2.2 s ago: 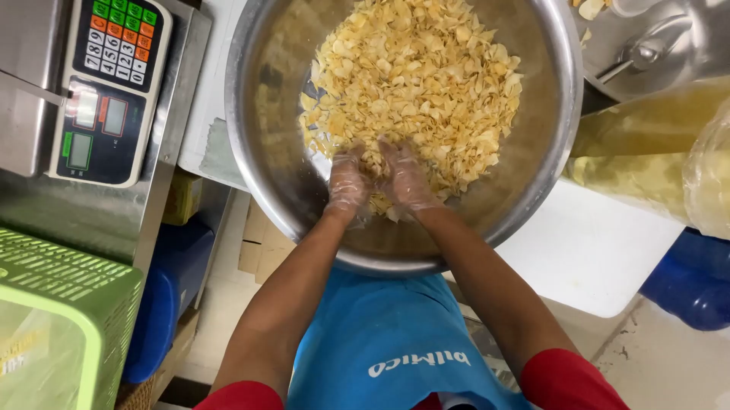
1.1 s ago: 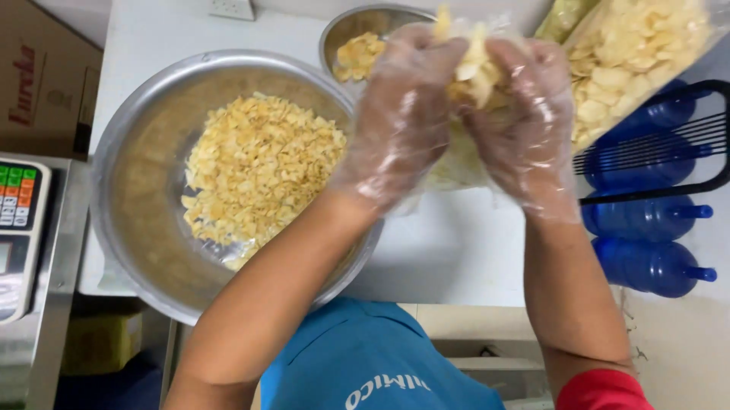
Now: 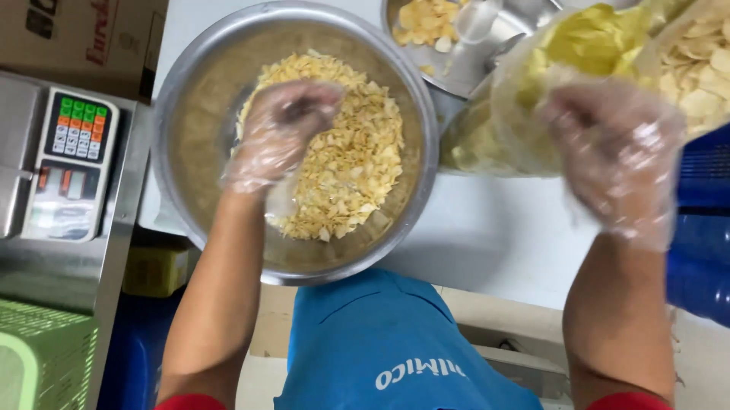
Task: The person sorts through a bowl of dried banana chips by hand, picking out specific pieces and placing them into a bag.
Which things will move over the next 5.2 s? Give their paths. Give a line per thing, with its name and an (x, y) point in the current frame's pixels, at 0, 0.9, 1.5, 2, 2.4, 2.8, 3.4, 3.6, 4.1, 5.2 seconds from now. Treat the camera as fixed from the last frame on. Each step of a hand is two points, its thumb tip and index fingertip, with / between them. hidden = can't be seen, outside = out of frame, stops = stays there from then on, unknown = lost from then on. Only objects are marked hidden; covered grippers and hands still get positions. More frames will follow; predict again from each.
pile of dried banana chips: (331, 148) (297, 143) (304, 145) (298, 144) (297, 142) (303, 145) (302, 143) (302, 146) (300, 145) (305, 149)
handful of banana chips: hidden hidden hidden hidden hidden hidden hidden hidden (338, 140) (460, 94)
left hand: (333, 109)/(337, 96) (239, 205)/(243, 197) (246, 151)/(240, 134) (285, 137)/(290, 113) (284, 110)/(281, 116) (288, 139)/(284, 121) (299, 118)/(296, 119) (300, 131)/(299, 129) (298, 141)/(299, 137) (289, 162)/(281, 159)
right hand: (558, 99)/(554, 102) (284, 210)/(281, 183) (350, 125)/(351, 112) (337, 132)/(350, 121) (306, 131)/(335, 105) (313, 134)/(335, 104) (322, 136)/(327, 118) (341, 133)/(345, 123) (319, 167)/(329, 135) (474, 68)/(467, 71)

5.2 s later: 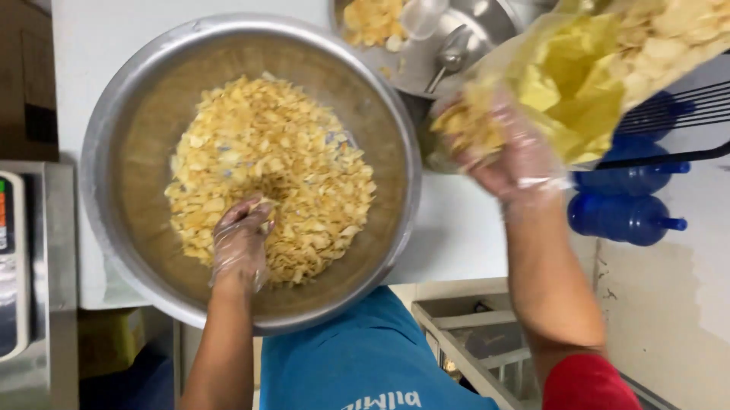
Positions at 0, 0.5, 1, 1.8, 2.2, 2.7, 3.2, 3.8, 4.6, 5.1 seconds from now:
left hand: (270, 203)/(257, 201) (273, 227)/(258, 228) (260, 221)/(246, 217) (210, 230)/(190, 216) (214, 232)/(191, 219) (218, 213)/(207, 205) (217, 206)/(196, 192) (257, 213)/(228, 196) (231, 197)/(226, 200) (243, 193)/(234, 187)
right hand: (485, 98)/(472, 99) (591, 69)/(593, 58) (386, 164)/(386, 159) (230, 229)/(207, 205) (228, 191)/(226, 162) (216, 193)/(203, 167) (241, 142)/(245, 134) (245, 209)/(246, 170) (229, 197)/(226, 160) (242, 197)/(234, 162)

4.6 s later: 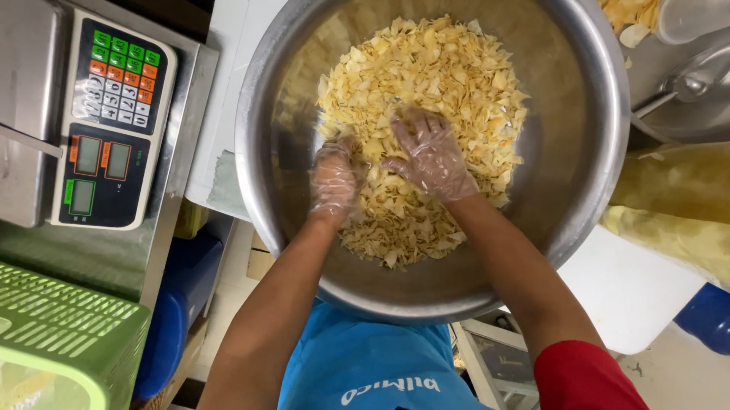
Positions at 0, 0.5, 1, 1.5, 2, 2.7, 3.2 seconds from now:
pile of dried banana chips: (422, 134) (420, 134) (420, 136) (425, 154) (425, 154) (425, 154) (423, 141)
handful of banana chips: hidden hidden (406, 132) outside hidden hidden hidden
left hand: (363, 151)/(354, 150) (380, 154)/(372, 142) (362, 144)/(366, 139) (383, 192)/(375, 189) (428, 232)/(422, 229) (425, 232)/(390, 193) (359, 215)/(346, 223)
right hand: (373, 159)/(387, 117) (381, 161)/(389, 119) (403, 126)/(409, 120) outside outside (637, 264)/(634, 261) (420, 256)/(398, 235)

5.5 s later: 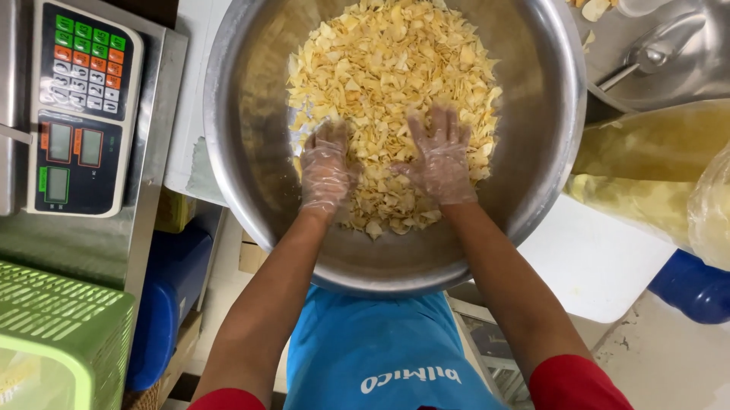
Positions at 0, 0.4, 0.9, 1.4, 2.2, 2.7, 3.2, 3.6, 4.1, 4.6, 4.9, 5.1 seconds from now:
left hand: (348, 169)/(347, 129) (360, 171)/(358, 128) (356, 155)/(367, 126) (367, 152)/(361, 103) (387, 140)/(390, 115) (387, 141)/(392, 107) (386, 144)/(384, 105) (384, 105)/(374, 108) (355, 101)/(345, 91) (362, 130)/(359, 94) (373, 167)/(366, 107) (376, 158)/(372, 116)
right hand: (384, 165)/(405, 111) (385, 167)/(400, 116) (397, 163)/(408, 127) (395, 146)/(414, 114) (392, 153)/(407, 112) (389, 165)/(406, 105) (383, 157)/(397, 104) (392, 138)/(401, 132) (429, 132)/(431, 126) (369, 158)/(378, 112) (381, 171)/(405, 108) (391, 159)/(404, 112)

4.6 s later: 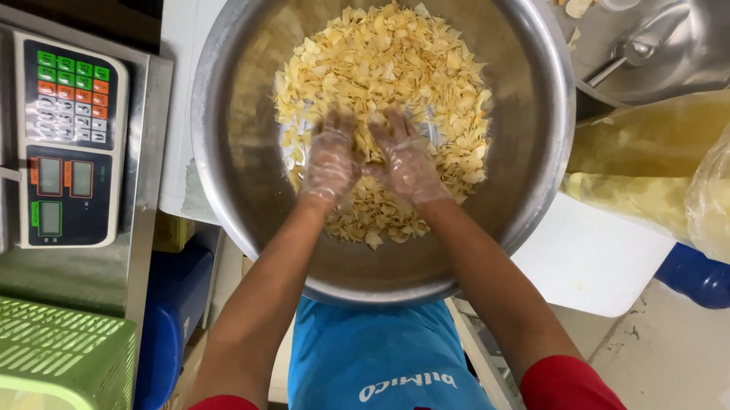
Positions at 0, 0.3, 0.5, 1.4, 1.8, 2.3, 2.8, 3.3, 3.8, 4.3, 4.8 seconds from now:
handful of banana chips: hidden hidden (381, 146) (385, 139) (412, 160) outside hidden hidden hidden hidden hidden
left hand: (354, 146)/(349, 110) (368, 181)/(357, 122) (370, 171)/(363, 130) (399, 160)/(392, 115) (407, 179)/(412, 135) outside outside (508, 188)/(512, 144) (348, 224)/(339, 182) (317, 180)/(317, 135) (322, 185)/(320, 165)
right hand: (363, 172)/(369, 125) (376, 184)/(396, 120) (385, 171)/(395, 124) (375, 162)/(384, 113) (402, 191)/(416, 132) outside outside outside (403, 200)/(423, 159) (404, 202)/(420, 155) (362, 204)/(368, 181)

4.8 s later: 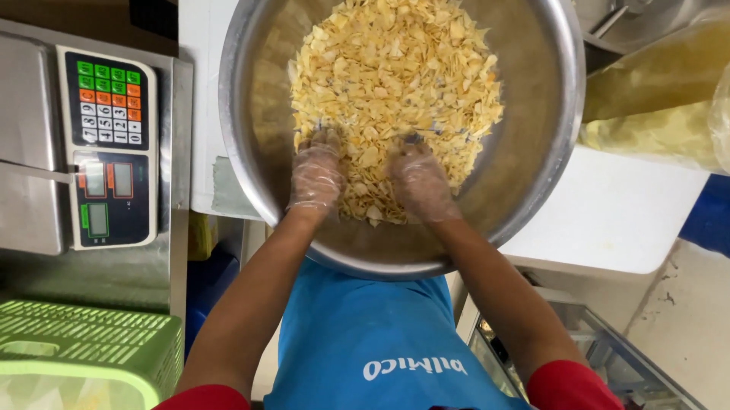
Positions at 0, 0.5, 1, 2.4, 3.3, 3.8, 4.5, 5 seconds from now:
few banana chip pieces: hidden hidden hidden hidden (445, 147) (440, 152) outside hidden
few pale banana chip pieces: hidden hidden hidden hidden (347, 149) (334, 183) outside hidden
left hand: (346, 165)/(341, 147) (351, 175)/(351, 141) (355, 154)/(352, 148) (363, 160)/(364, 152) (367, 154)/(348, 145) (361, 177)/(343, 170) outside outside
right hand: (384, 181)/(388, 158) (400, 166)/(408, 150) (407, 162)/(414, 136) (415, 187)/(422, 155) (425, 179)/(432, 144) (435, 159)/(433, 151) outside outside

